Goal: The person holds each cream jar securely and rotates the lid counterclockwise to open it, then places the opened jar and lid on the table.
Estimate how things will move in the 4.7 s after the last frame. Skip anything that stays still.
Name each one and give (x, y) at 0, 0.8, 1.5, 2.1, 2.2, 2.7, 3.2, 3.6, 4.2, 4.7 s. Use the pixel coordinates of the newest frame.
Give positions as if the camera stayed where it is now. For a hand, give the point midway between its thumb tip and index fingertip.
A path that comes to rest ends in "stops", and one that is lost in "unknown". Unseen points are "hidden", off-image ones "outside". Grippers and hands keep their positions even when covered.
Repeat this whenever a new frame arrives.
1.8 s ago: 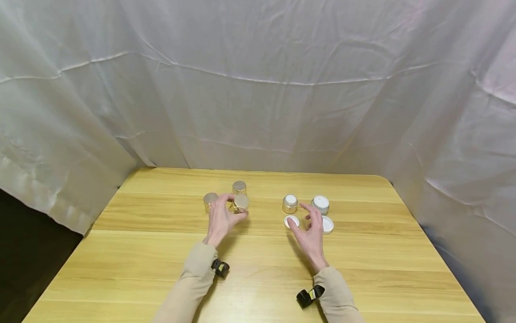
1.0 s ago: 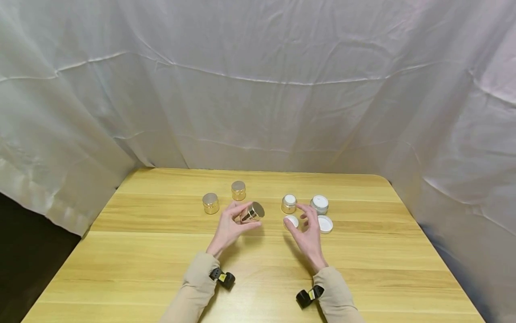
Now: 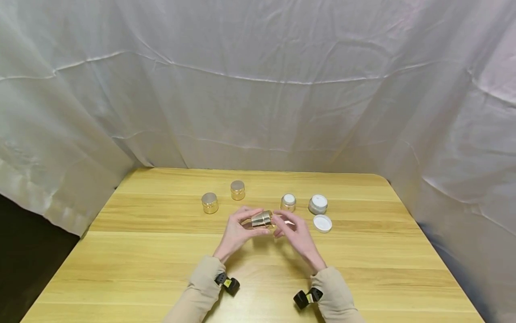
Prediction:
gold lid with white lining: (268, 217) (272, 224) stops

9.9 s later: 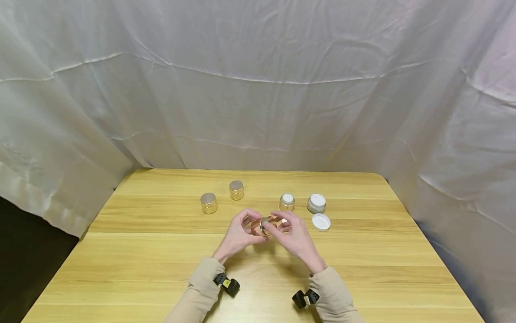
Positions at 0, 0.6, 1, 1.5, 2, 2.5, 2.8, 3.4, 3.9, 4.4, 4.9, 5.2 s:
small gold cream jar: (256, 228) (256, 228) (255, 228) (256, 227) (256, 228) (256, 227) (255, 227) (257, 225) (259, 222) (258, 221) (255, 219) (254, 217)
gold lid with white lining: (264, 224) (264, 224) (264, 224) (264, 225) (265, 225) (265, 225) (265, 225) (270, 220) (275, 215) (277, 214) (275, 214) (274, 217)
left hand: (265, 229) (264, 229) (264, 229) (265, 229) (265, 229) (264, 229) (264, 229) (262, 227) (261, 225) (260, 223) (258, 220) (257, 219)
right hand: (268, 221) (267, 223) (266, 222) (268, 220) (268, 222) (268, 223) (268, 224) (271, 219) (274, 212) (278, 209) (277, 212) (277, 216)

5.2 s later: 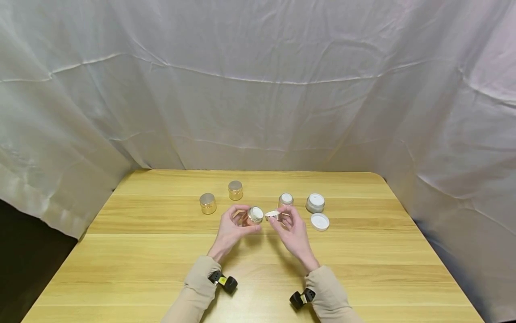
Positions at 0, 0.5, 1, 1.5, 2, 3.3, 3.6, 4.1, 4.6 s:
small gold cream jar: (253, 217) (250, 215) (249, 214) (248, 213) (248, 212) (240, 207) (243, 199) (254, 195) (257, 198)
gold lid with white lining: (272, 216) (270, 221) (264, 230) (261, 230) (259, 224) stops
left hand: (256, 218) (254, 216) (254, 215) (252, 213) (251, 212) (243, 204) (245, 197) (253, 188) (256, 191)
right hand: (275, 216) (271, 226) (265, 234) (263, 227) (262, 220) (263, 223) stops

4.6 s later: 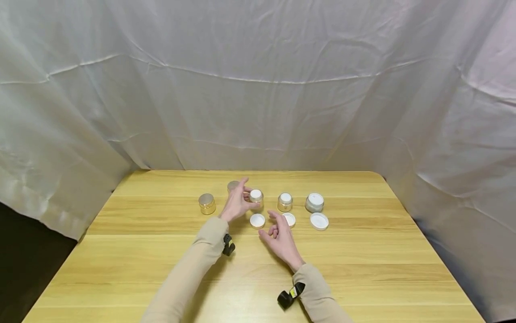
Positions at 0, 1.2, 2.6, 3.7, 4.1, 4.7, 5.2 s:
left hand: (255, 191) (256, 195) (239, 190) (234, 189) stops

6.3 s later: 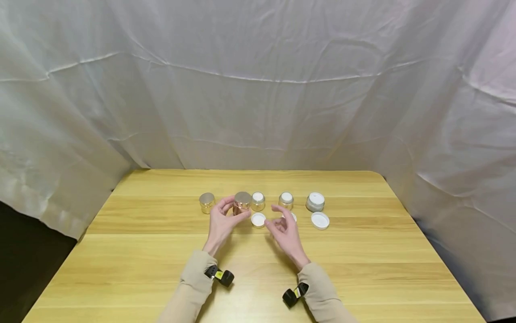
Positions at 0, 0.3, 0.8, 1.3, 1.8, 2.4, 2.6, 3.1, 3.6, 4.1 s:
small gold cream jar: (241, 206) (246, 210) (255, 220) (256, 225) stops
gold jar lid: (243, 198) (251, 204) (262, 216) (265, 222) stops
left hand: (245, 205) (250, 210) (261, 222) (264, 226) stops

